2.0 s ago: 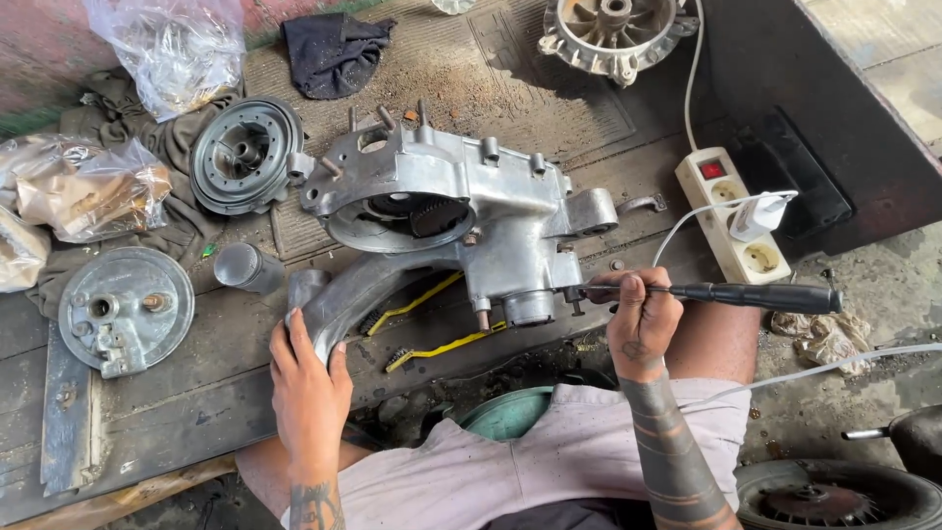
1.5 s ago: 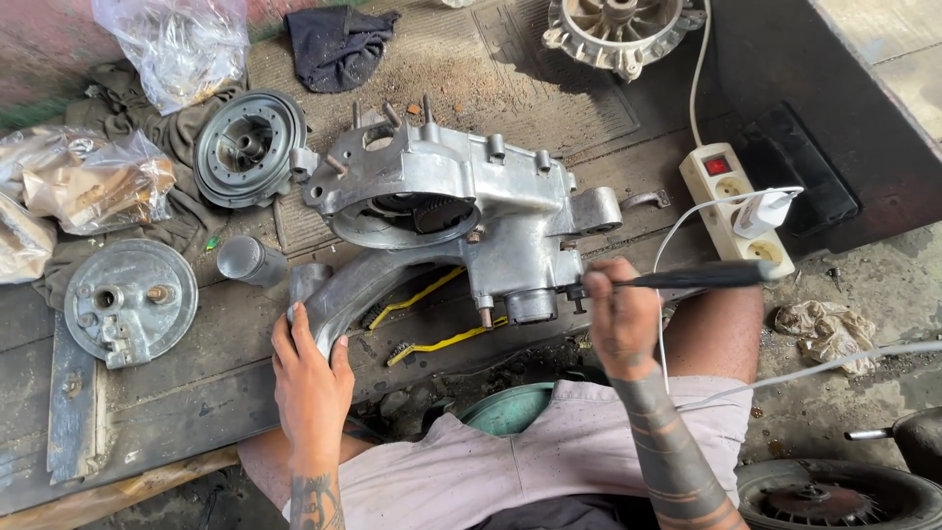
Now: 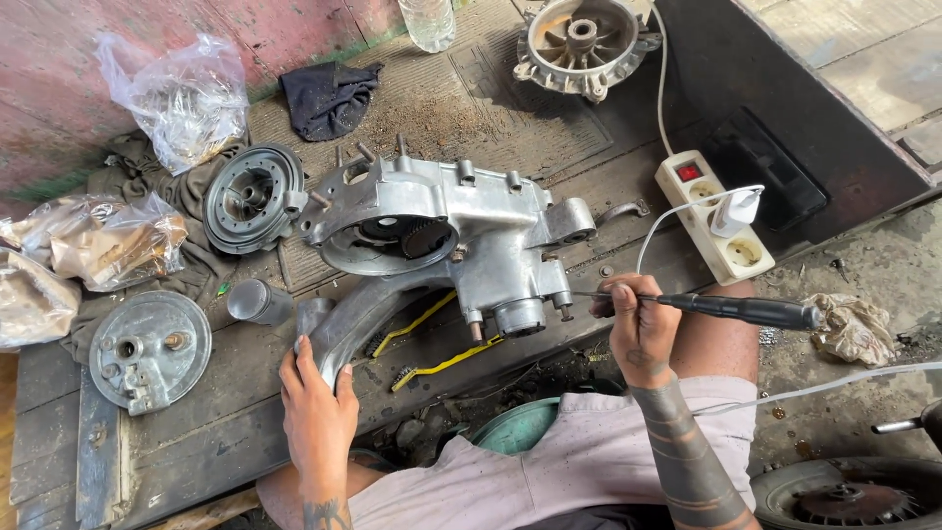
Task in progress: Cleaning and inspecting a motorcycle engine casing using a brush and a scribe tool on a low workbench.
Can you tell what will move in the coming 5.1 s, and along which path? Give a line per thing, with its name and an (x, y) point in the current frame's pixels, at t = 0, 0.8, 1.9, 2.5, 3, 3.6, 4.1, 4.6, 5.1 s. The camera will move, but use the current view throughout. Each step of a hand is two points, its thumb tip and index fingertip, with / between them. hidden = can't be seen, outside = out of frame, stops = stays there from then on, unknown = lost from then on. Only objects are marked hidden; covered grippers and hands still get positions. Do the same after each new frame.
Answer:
black-handled scribe tool: (698, 305) (679, 353) (682, 352) (685, 351) (688, 348) (682, 347) (680, 369) (648, 387) (613, 383)
right hand: (615, 284)/(605, 291) (586, 311)/(587, 300) (588, 311)/(588, 296) (589, 311)/(587, 297) (591, 307)/(590, 297) (601, 312)/(596, 307) (596, 338)/(593, 324) (571, 336)/(572, 330) (558, 322)/(560, 315)

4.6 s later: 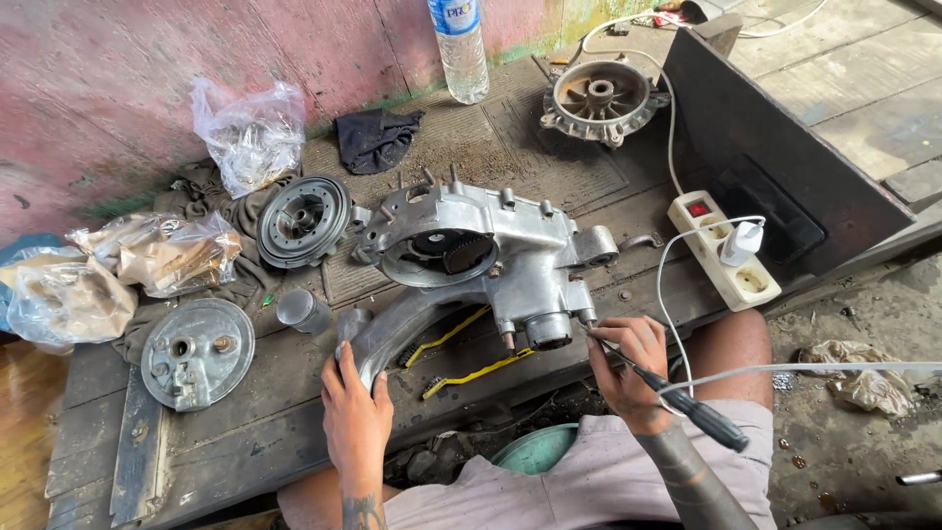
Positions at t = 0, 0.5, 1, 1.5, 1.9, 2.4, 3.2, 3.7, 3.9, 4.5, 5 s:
black-handled scribe tool: (661, 387) (629, 385) (640, 387) (611, 340) (653, 408) (633, 394) (626, 395) (637, 387) (633, 392) (624, 381) (620, 389)
right hand: (591, 342)/(592, 334) (579, 330)/(581, 322) (583, 337)/(583, 331) (562, 412)/(568, 418) (581, 351)/(584, 341) (586, 331)/(586, 328) (584, 325)/(585, 323) (583, 336)/(584, 331) (584, 338)/(584, 332) (578, 330)/(581, 329) (581, 326)/(579, 324)

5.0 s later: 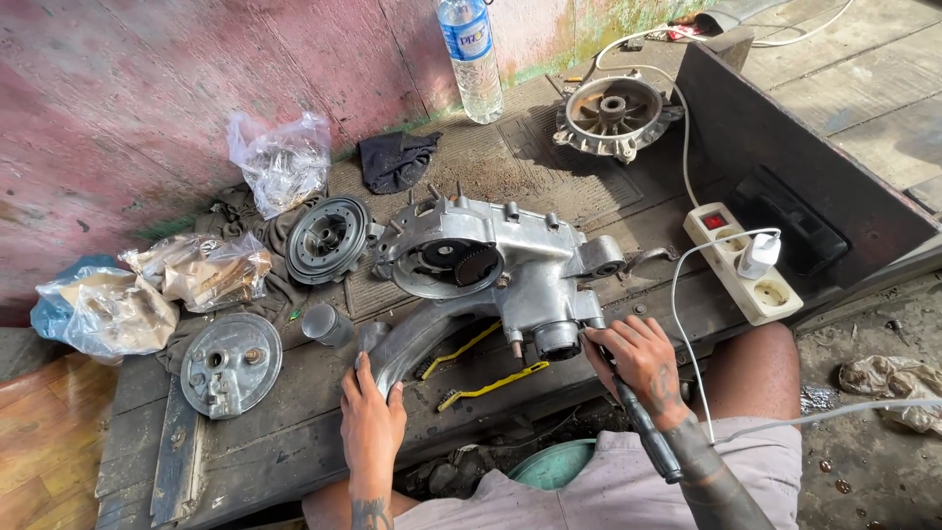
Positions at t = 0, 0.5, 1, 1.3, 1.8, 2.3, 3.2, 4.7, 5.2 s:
black-handled scribe tool: (629, 400) (636, 395) (640, 374) (672, 350) (664, 415) (638, 415) (631, 411) (626, 406) (618, 409)
right hand: (589, 338)/(587, 335) (590, 335)/(587, 331) (587, 348)/(596, 351) (610, 372)/(611, 368) (618, 376)/(613, 359) (600, 374)/(594, 356) (594, 370)/(593, 358) (594, 368)/(595, 359) (592, 366)/(588, 352)

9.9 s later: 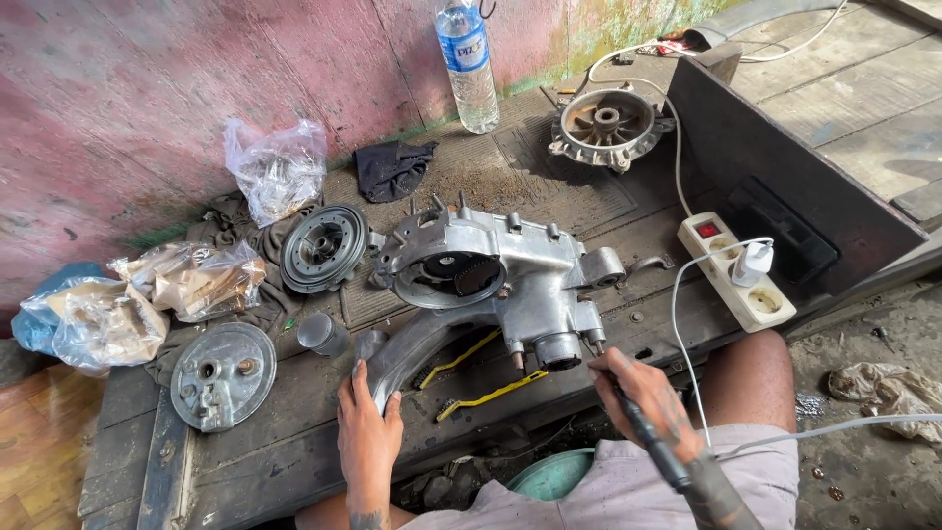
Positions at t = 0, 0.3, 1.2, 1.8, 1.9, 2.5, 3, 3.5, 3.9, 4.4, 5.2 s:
black-handled scribe tool: (636, 417) (632, 411) (626, 404) (615, 398) (626, 394) (627, 387) (623, 388) (617, 394) (615, 394) (630, 430) (625, 422)
left hand: (395, 398)/(360, 361) (396, 400)/(360, 363) (445, 361)/(390, 317) (443, 334)/(407, 324) (441, 333)/(405, 322) (440, 328)/(403, 317) (441, 329)/(403, 318) (442, 328)/(405, 320) (441, 327)/(405, 319) (441, 334)/(405, 319) (441, 336)/(407, 321)
right hand: (594, 375)/(593, 367) (597, 374)/(593, 365) (591, 368)/(591, 369) (586, 369)/(587, 367) (589, 363)/(589, 361) (587, 360)/(593, 363) (589, 357)/(590, 356) (587, 362)/(588, 363) (580, 356)/(583, 362) (596, 394)/(586, 359) (602, 391)/(598, 379)

